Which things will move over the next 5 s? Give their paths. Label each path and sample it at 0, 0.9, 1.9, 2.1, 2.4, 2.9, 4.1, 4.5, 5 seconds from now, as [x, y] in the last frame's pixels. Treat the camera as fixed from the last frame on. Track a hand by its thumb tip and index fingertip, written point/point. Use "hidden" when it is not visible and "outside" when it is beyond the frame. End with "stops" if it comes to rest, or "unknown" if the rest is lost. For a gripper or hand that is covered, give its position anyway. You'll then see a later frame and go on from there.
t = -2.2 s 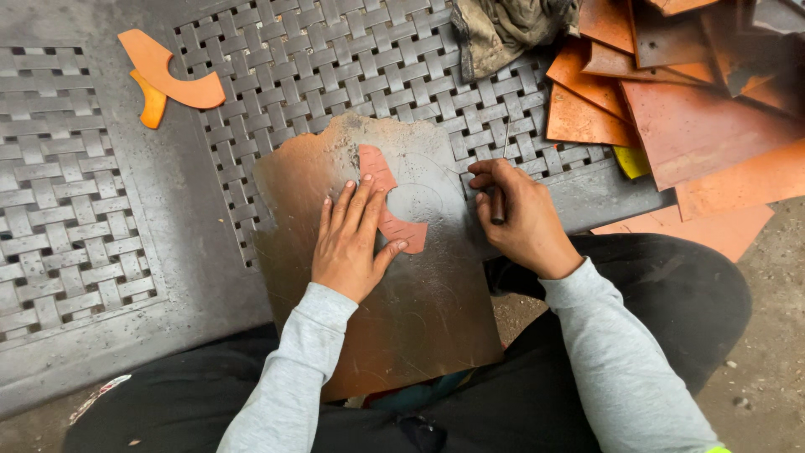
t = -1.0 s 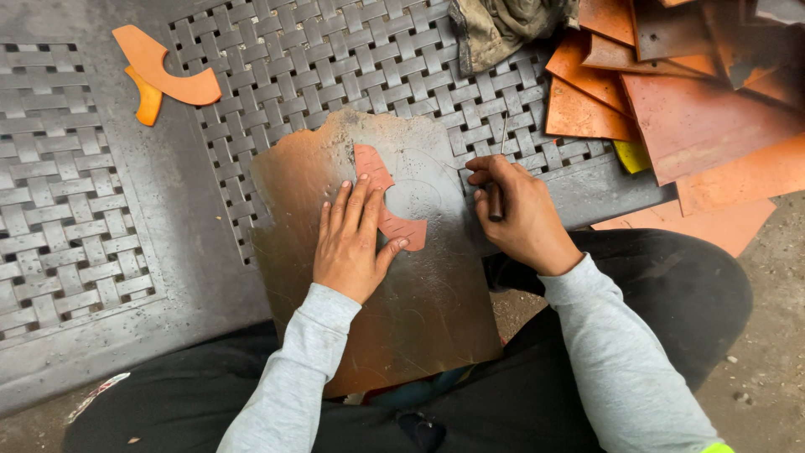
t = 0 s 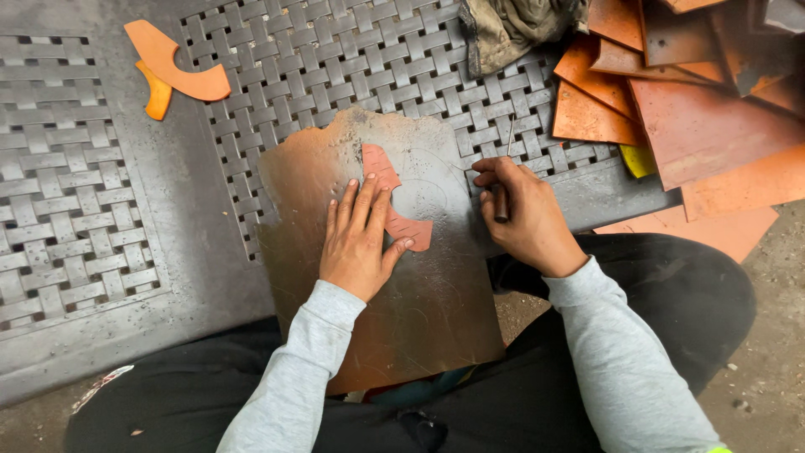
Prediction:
curved salmon-pink template: [386, 199] [387, 201] [321, 171] [319, 170] [319, 172] [319, 165] [375, 204] [381, 197] [383, 196]
left hand: [410, 242]/[385, 189] [404, 239]/[385, 189] [297, 196]/[276, 169] [267, 192]/[243, 163] [276, 190]/[266, 168] [289, 190]/[270, 162] [360, 186]/[353, 152] [390, 199]/[364, 173] [391, 198]/[362, 164]

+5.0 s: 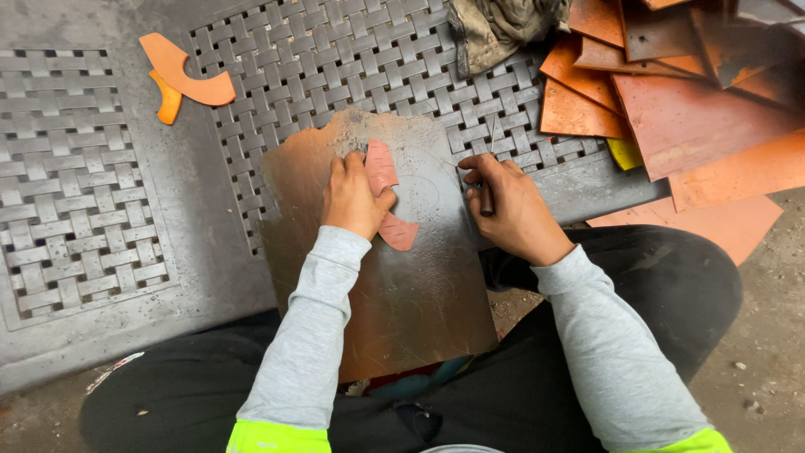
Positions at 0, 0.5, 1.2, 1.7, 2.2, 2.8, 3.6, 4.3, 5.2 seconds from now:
curved salmon-pink template: [381, 191] [377, 181] [402, 192] [401, 193] [402, 193] [365, 167] [381, 200] stops
metal scriber with a brown handle: [488, 176] [488, 176] [489, 176] [490, 177] [491, 176] [490, 179] [433, 221] [557, 165] [516, 179]
left hand: [388, 192]/[360, 161] [380, 179]/[359, 151] [401, 191]/[387, 153] [412, 243]/[382, 166] [413, 244]/[381, 169] [407, 208]/[373, 176] [386, 217]/[378, 170] [397, 240]/[374, 172] [396, 236]/[372, 168]
right hand: [475, 192]/[464, 164] [475, 191]/[464, 165] [476, 190]/[465, 165] [476, 192]/[467, 166] [478, 192]/[465, 167] [477, 192]/[464, 167] [432, 259]/[409, 228] [524, 150]/[528, 130] [493, 170]/[486, 156]

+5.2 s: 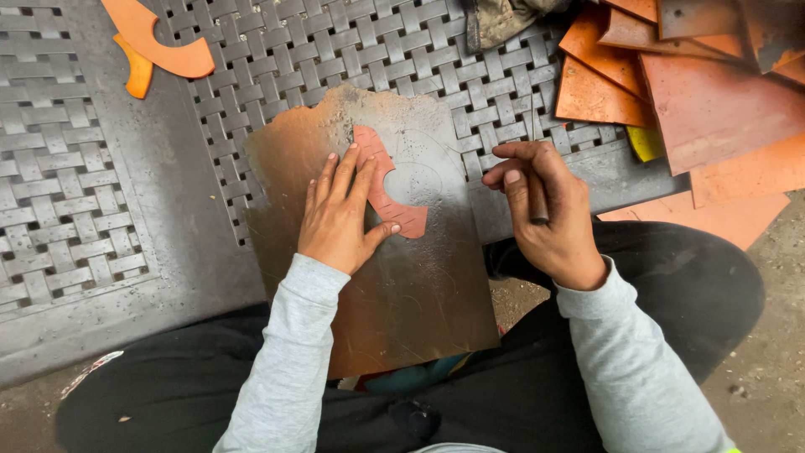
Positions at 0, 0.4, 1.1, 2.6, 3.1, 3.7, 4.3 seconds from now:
metal scriber with a brown handle: [535, 180] [528, 178] [526, 185] [508, 185] [428, 154] [400, 113] [419, 143]
left hand: [395, 232]/[371, 158] [395, 231]/[372, 157] [395, 229]/[372, 157] [403, 236]/[371, 162] [399, 237]/[375, 168] [386, 212]/[377, 169] [402, 241]/[379, 168]
right hand: [509, 168]/[502, 153] [502, 172]/[492, 155] [494, 169]/[494, 146] [502, 179]/[492, 169] [417, 148]/[413, 147] [388, 107]/[388, 117] [406, 133]/[411, 152]

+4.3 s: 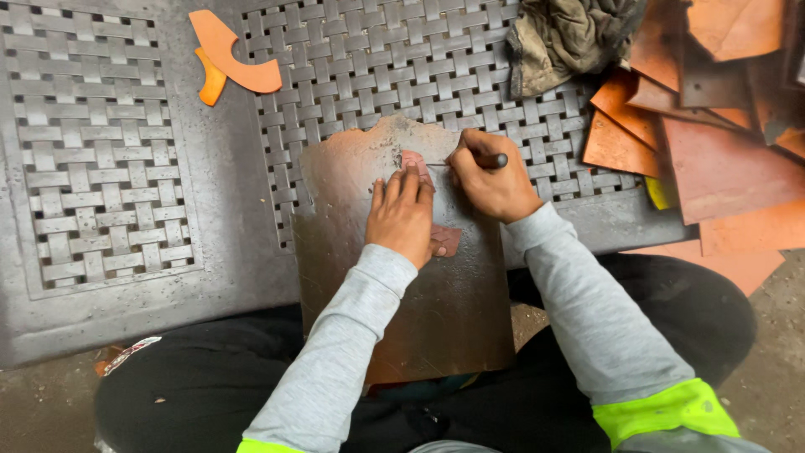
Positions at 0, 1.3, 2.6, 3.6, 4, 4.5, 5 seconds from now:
curved salmon-pink template: [424, 201] [428, 190] [451, 240] [406, 205] [411, 214] stops
metal scriber with a brown handle: [468, 162] [457, 242] [500, 276] [504, 189] [366, 146] [361, 134] [390, 103]
left hand: [437, 249]/[424, 180] [434, 225]/[431, 183] [439, 254]/[434, 182] [452, 202]/[429, 177] [458, 203]/[436, 169] [458, 209]/[435, 167] [457, 205]/[430, 176]
right hand: [458, 152]/[459, 169] [449, 228]/[449, 233] [495, 264]/[491, 267] [486, 189]/[492, 182] [353, 166]/[372, 154] [357, 153]/[374, 139] [378, 119]/[393, 113]

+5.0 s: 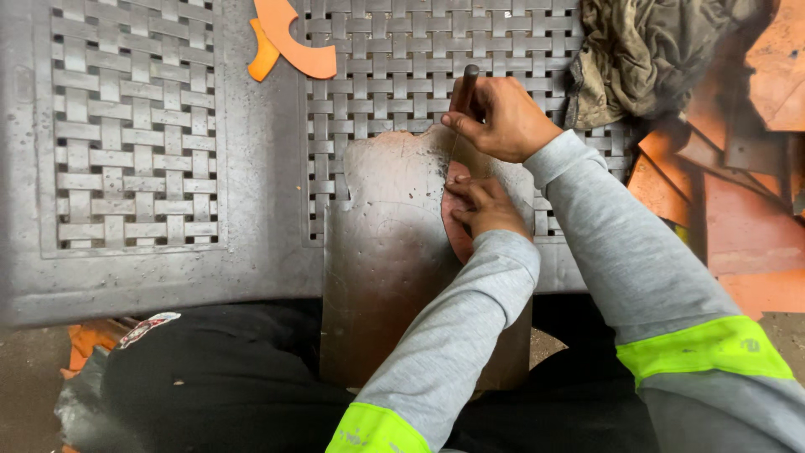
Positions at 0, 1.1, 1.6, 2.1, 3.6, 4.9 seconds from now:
curved salmon-pink template: [453, 216] [451, 190] [454, 186] [459, 181] [467, 172] [463, 169]
metal scriber with a brown handle: [462, 107] hidden hidden hidden [489, 307] [515, 339]
left hand: [499, 218]/[475, 184] [480, 216]/[477, 196] [471, 220]/[475, 200] [480, 220]/[478, 195] [469, 225]/[475, 206] [474, 220]/[476, 202]
right hand: [447, 121]/[461, 118] [444, 327]/[443, 291] [432, 303]/[437, 276] [443, 330]/[448, 299] [470, 333]/[478, 317] [499, 361]/[504, 350]

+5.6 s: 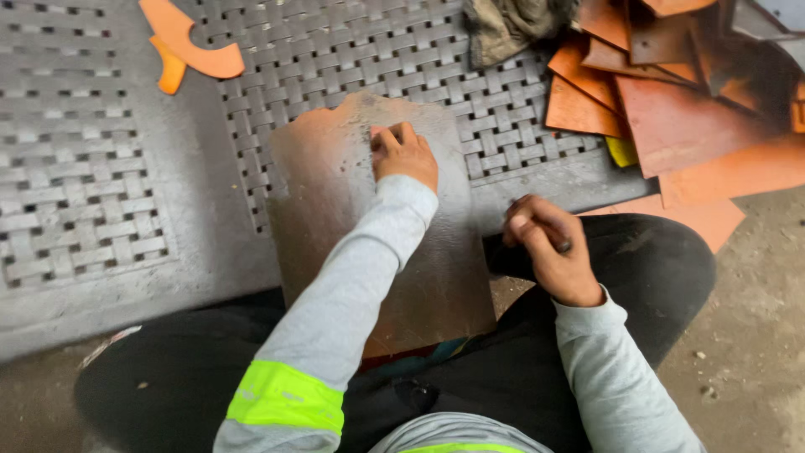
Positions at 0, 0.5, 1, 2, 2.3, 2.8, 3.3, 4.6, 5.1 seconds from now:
curved salmon-pink template: [377, 141] [310, 252] [292, 244] [332, 137] [309, 151] [248, 177] [394, 160] [423, 173] [413, 173]
large gray-brown sheet with a jagged edge: [379, 230] [379, 230] [375, 229] [324, 208] [322, 209] [330, 213] stops
metal scriber with a brown handle: [543, 226] [465, 122] [454, 106] [472, 266] [495, 239] [480, 217] [510, 204] [533, 162] [495, 166]
left hand: [414, 162]/[407, 138] [348, 298]/[320, 270] [291, 284]/[274, 253] [310, 167]/[313, 156] [285, 185]/[287, 174] [240, 210]/[233, 199] [390, 175]/[396, 139] [433, 202]/[417, 163] [420, 196]/[405, 161]
right hand: [516, 220]/[515, 230] [440, 148]/[437, 141] [444, 137]/[436, 122] [455, 286]/[444, 272] [470, 254]/[466, 242] [464, 244]/[455, 221] [484, 224]/[480, 199] [497, 172]/[504, 151] [469, 203]/[465, 179]

